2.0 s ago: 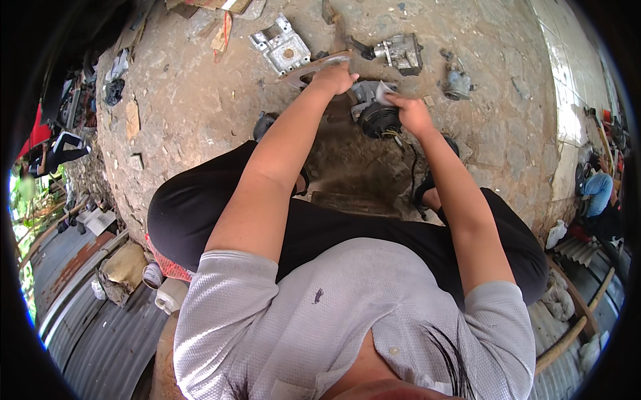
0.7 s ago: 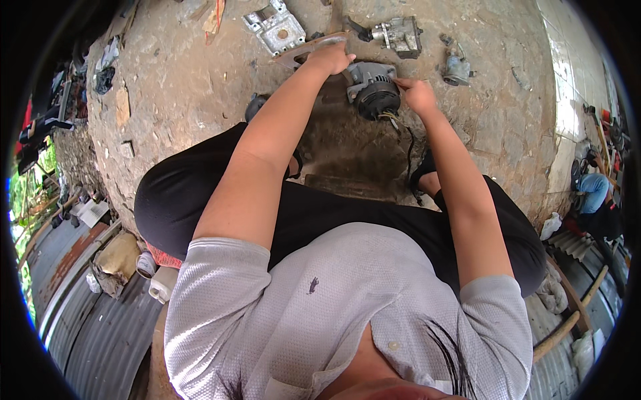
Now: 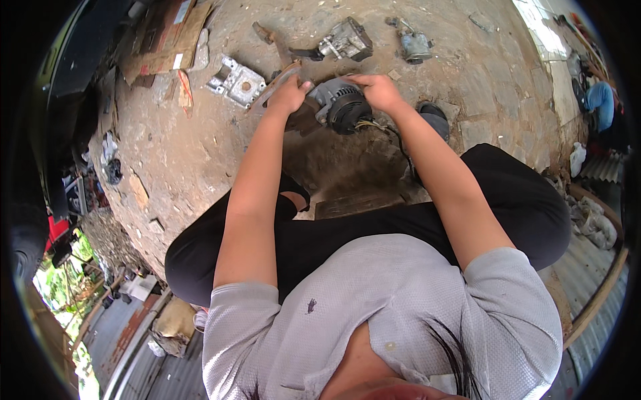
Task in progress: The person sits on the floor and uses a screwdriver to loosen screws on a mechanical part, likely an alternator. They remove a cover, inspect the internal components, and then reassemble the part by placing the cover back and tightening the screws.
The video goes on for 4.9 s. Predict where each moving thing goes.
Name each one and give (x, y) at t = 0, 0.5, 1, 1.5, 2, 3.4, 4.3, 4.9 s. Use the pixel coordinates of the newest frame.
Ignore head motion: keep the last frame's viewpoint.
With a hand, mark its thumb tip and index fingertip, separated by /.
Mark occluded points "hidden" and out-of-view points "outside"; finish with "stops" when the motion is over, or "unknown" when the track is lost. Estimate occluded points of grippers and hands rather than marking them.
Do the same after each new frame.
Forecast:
small piece of sandpaper: (352, 78) (331, 74) (340, 72) (334, 81) (322, 82) (334, 54) (344, 80) (356, 78)
right hand: (367, 88)/(348, 78) (350, 82)/(332, 73) (348, 78)/(336, 72) (337, 90)/(340, 81) (335, 83)/(323, 76) (339, 60)/(331, 49) (352, 81)/(344, 74) (357, 81)/(348, 73)

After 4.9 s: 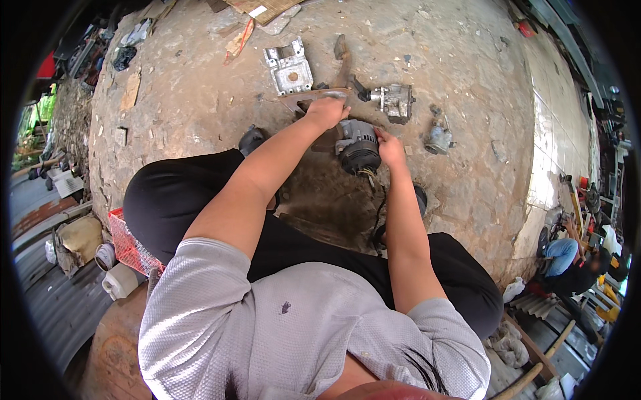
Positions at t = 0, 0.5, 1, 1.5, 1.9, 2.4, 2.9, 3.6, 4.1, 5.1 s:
small piece of sandpaper: (379, 133) (367, 120) (362, 114) (358, 109) (353, 114) (348, 120) (353, 121) (345, 127) (353, 130) (364, 144)
right hand: (378, 135)/(375, 125) (371, 129)/(365, 116) (355, 130)/(351, 131) (363, 128)/(354, 129) (368, 129)/(362, 131) (364, 131)/(352, 133) (363, 136)/(351, 136) (361, 134)/(347, 134) (371, 133)/(355, 128) (380, 143)/(365, 135)

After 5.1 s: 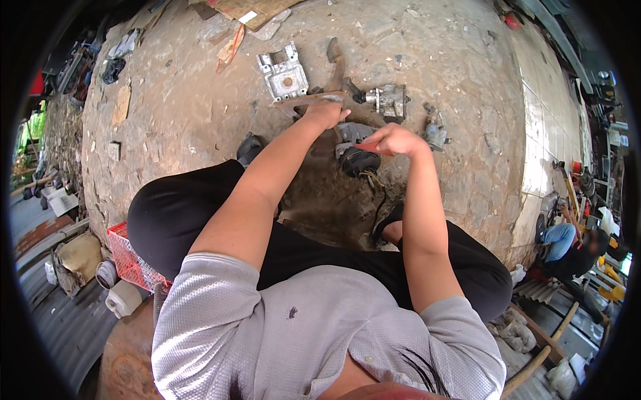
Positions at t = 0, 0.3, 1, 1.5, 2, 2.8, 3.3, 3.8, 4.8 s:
grey and black alternator: (357, 151) (362, 148) (361, 151) (341, 169) (331, 168) (326, 167) (349, 172) (342, 152) (331, 157)
small piece of sandpaper: (367, 147) (415, 140) (402, 158) stops
left hand: (350, 112)/(338, 111) (353, 112)/(342, 109) (348, 117)/(338, 109) (317, 153)/(312, 136) (305, 163)/(290, 167) (308, 165)/(295, 169) (333, 160)/(327, 148) (312, 162)/(308, 120) (308, 156)/(300, 120)
right hand: (381, 145)/(365, 137) (411, 143)/(410, 133) (377, 145)/(373, 152) (385, 118)/(383, 119) (330, 144)/(339, 139) (321, 147)/(335, 139) (343, 148)/(356, 146) (344, 146)/(360, 133) (370, 133)/(374, 135)

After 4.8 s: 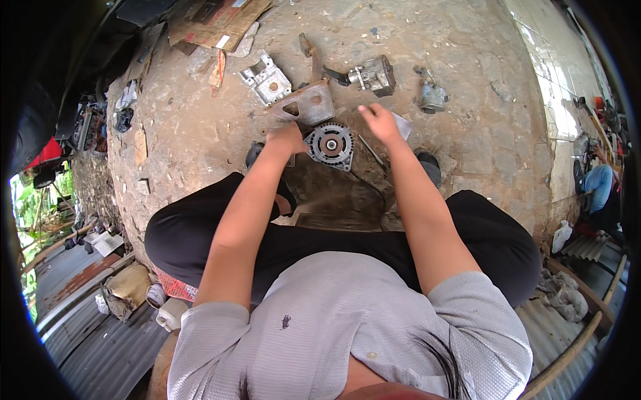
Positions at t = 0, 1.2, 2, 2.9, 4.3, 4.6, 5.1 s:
small piece of sandpaper: (402, 126) (317, 129) (336, 134) (322, 135) (350, 140) (330, 125) (342, 113)
left hand: (306, 149)/(292, 119) (316, 142)/(320, 123) stops
right hand: (360, 112)/(368, 113) (337, 145)/(321, 137) (354, 149)/(337, 138) (344, 147)/(325, 140) (371, 143)/(353, 144) (351, 133)/(334, 129) (353, 126)/(345, 119)

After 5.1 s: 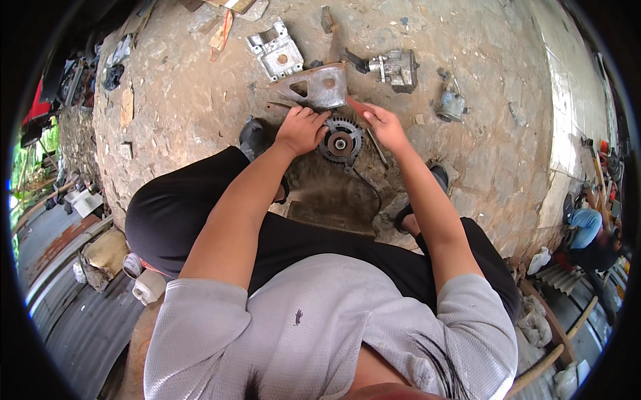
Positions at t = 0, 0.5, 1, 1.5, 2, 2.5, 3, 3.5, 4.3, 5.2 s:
small piece of sandpaper: (357, 106) (360, 118) (361, 118) (359, 118) (359, 117) (367, 118) (368, 126) (360, 121) stops
right hand: (364, 120)/(356, 110) (366, 127)/(354, 117) (366, 130)/(353, 117) (369, 135)/(356, 122) stops

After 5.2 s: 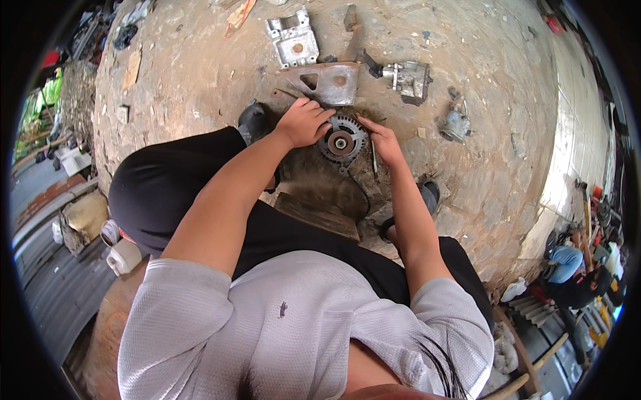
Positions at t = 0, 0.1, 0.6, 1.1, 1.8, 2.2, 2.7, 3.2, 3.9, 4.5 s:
small piece of sandpaper: (365, 122) (354, 118) (349, 116) (345, 115) (367, 126) (355, 117) (359, 120) (357, 118) (365, 124) (355, 118)
right hand: (371, 138)/(357, 119) (367, 132)/(350, 116) (365, 128)/(347, 115) (362, 127)/(344, 115) (377, 133)/(359, 120) (368, 129)/(351, 116) (370, 130)/(353, 119) (372, 129)/(353, 118) (375, 129)/(358, 120) (366, 124)/(348, 116)

